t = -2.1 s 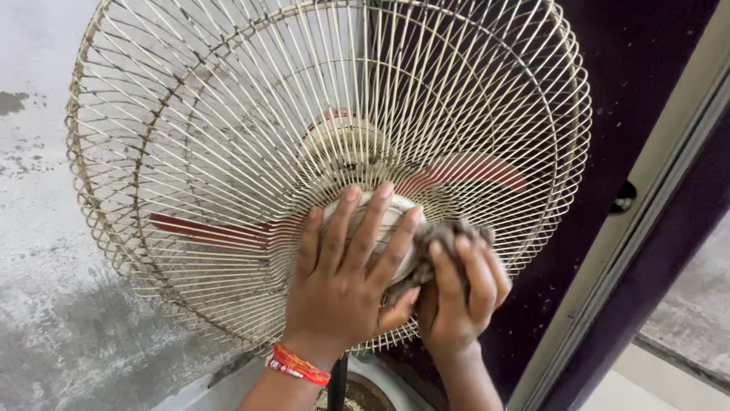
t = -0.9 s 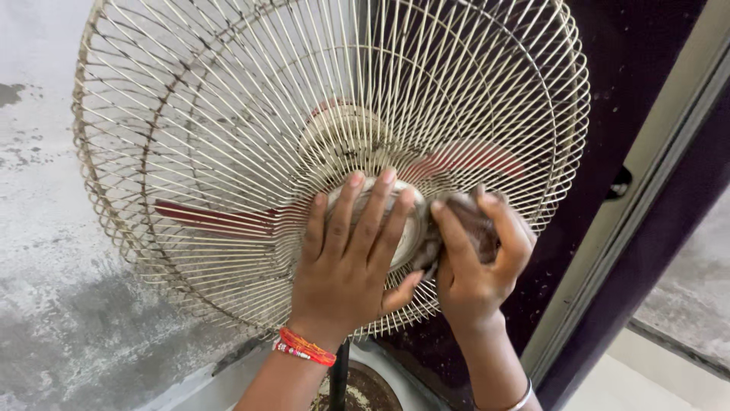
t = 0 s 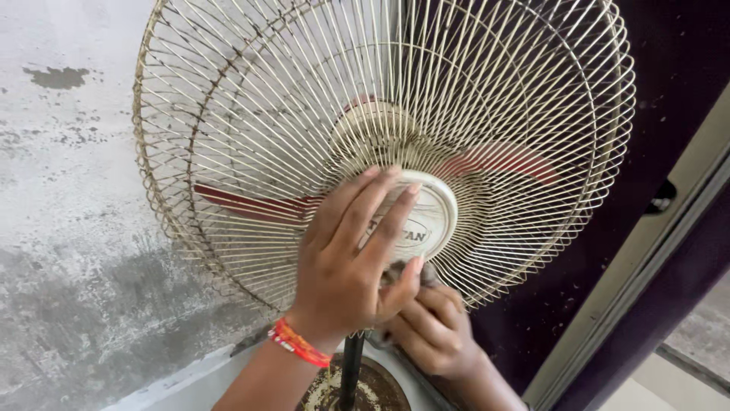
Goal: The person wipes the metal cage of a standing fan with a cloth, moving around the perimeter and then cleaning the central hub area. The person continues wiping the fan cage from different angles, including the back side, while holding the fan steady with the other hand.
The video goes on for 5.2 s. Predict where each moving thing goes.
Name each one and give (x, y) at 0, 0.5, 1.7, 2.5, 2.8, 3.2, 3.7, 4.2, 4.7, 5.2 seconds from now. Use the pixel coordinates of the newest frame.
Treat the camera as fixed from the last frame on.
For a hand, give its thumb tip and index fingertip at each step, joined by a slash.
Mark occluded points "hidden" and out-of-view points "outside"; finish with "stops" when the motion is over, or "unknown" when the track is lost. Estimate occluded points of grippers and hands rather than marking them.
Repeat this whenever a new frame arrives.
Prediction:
grey-brown cleaning cloth: (408, 280) (478, 250) (516, 262) (502, 280) (457, 285) (428, 305) (427, 314) (421, 323) (412, 327) (427, 312)
left hand: (418, 255)/(408, 187) (441, 267)/(421, 195) (439, 263)/(422, 193) (440, 253)/(425, 183) (440, 248)/(419, 177) (443, 271)/(415, 181) (435, 248)/(423, 186) stops
right hand: (388, 321)/(386, 308) (477, 264)/(480, 249) (505, 260)/(518, 246) (506, 288)/(501, 269) (455, 304)/(445, 283) (414, 316)/(410, 301) (411, 326)/(410, 317) (402, 336)/(397, 326) (392, 349)/(392, 330) (406, 321)/(406, 311)

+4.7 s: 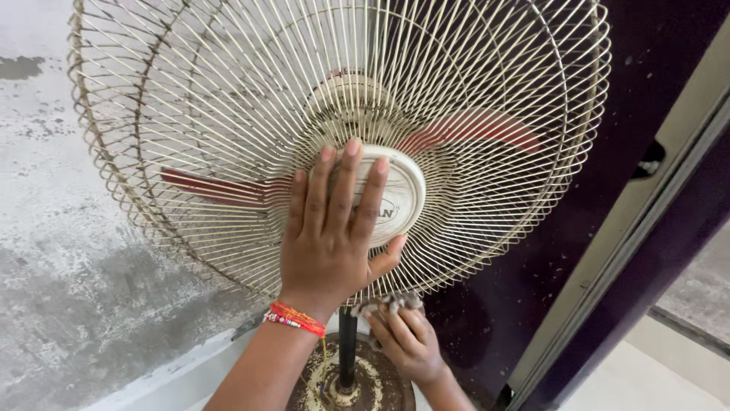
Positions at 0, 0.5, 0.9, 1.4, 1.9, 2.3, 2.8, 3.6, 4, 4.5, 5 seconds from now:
grey-brown cleaning cloth: (388, 307) (400, 291) (418, 275) (424, 271) (461, 275) (482, 260) (487, 275) (474, 280) (469, 287) (460, 286) (452, 302)
right hand: (368, 331)/(367, 312) (380, 301)/(378, 291) (402, 268)/(408, 264) (436, 262)/(435, 251) (475, 259)/(476, 260) (507, 250)/(501, 246) (504, 265)/(509, 256) (486, 273)/(494, 261) (484, 282)/(487, 272) (471, 286)/(472, 277) (463, 297)/(467, 281)

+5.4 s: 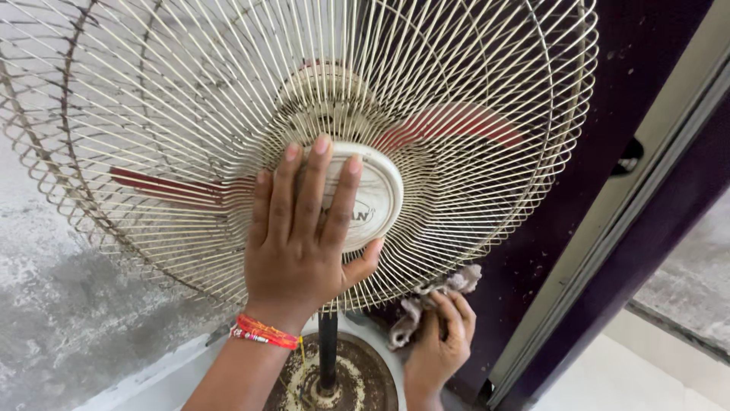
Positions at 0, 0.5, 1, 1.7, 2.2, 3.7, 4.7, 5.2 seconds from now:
grey-brown cleaning cloth: (429, 303) (421, 307) (397, 320) (372, 331) (359, 335) (324, 342) (328, 337) (325, 347)
right hand: (431, 305)/(433, 294) (426, 307)/(431, 297) (401, 326)/(406, 317) (373, 334)/(377, 320) (361, 332)/(367, 317) (320, 337)/(347, 305) (342, 311)/(331, 307) (335, 320)/(341, 312)

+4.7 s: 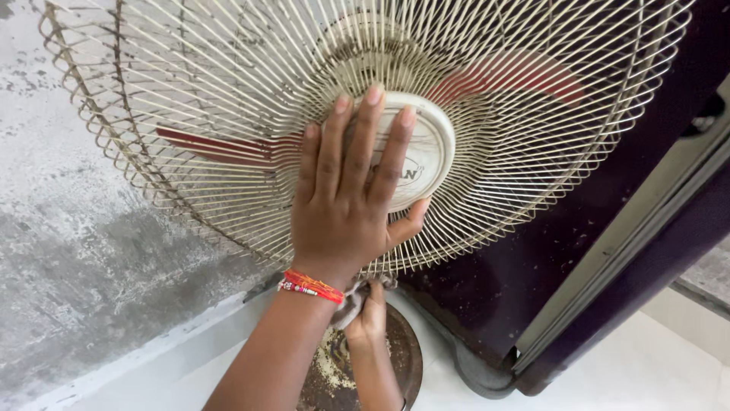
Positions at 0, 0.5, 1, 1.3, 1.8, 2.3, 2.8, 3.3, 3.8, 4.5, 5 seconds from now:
grey-brown cleaning cloth: (356, 299) (355, 307) (339, 318) (339, 319) (341, 325) (388, 268) (399, 262) (437, 205) (469, 150) (488, 8) outside
left hand: (425, 188)/(405, 120) (424, 190)/(403, 119) (424, 191)/(404, 122) (423, 191)/(403, 124) (425, 194)/(403, 128) (429, 196)/(403, 121) (427, 194)/(406, 123) (407, 196)/(402, 124) (412, 201)/(404, 127) (404, 192)/(403, 117) (417, 196)/(397, 122)
right hand: (369, 275)/(359, 271) (365, 282)/(370, 275) (329, 309)/(355, 282) (323, 313)/(347, 283) (341, 324)/(350, 292) (361, 292)/(381, 261) (372, 276)/(395, 251) (403, 232)/(453, 207) (503, 90)/(512, 51) outside outside

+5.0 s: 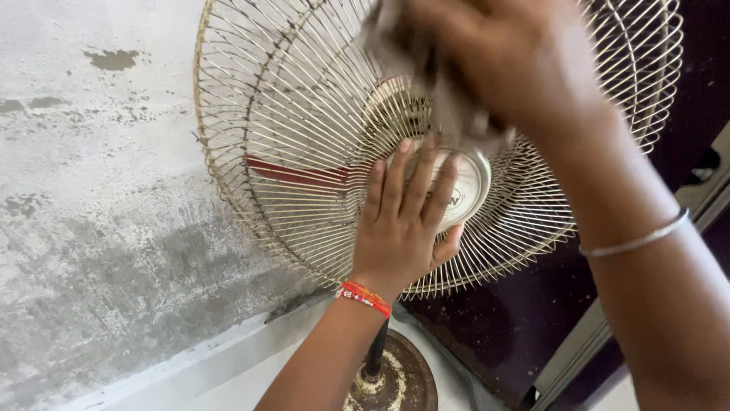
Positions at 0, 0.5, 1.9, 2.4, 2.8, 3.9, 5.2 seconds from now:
grey-brown cleaning cloth: (433, 74) hidden (447, 242) (466, 182) (519, 142) (574, 158) (535, 43)
left hand: (461, 222)/(451, 163) (464, 228)/(444, 165) (411, 255)/(430, 224) (404, 209)/(390, 132) (462, 206)/(466, 146) (480, 225)/(478, 158) (480, 225)/(480, 163)
right hand: (437, 19)/(425, 10) (295, 20)/outside (417, 273)/(404, 276) (392, 210)/(392, 196) (464, 187)/(455, 173) (557, 171)/(553, 162) unknown

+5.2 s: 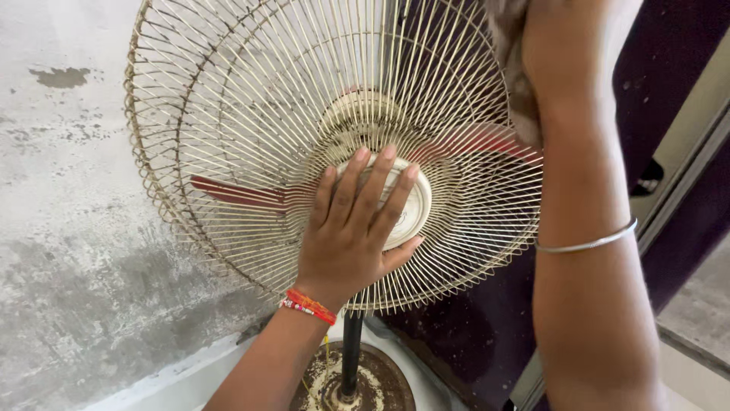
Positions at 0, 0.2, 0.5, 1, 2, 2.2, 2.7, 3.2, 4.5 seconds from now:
grey-brown cleaning cloth: (459, 49) (453, 36) (460, 15) outside outside outside outside outside outside
left hand: (424, 233)/(413, 169) (423, 229)/(412, 167) (423, 213)/(420, 150) outside outside outside outside outside outside

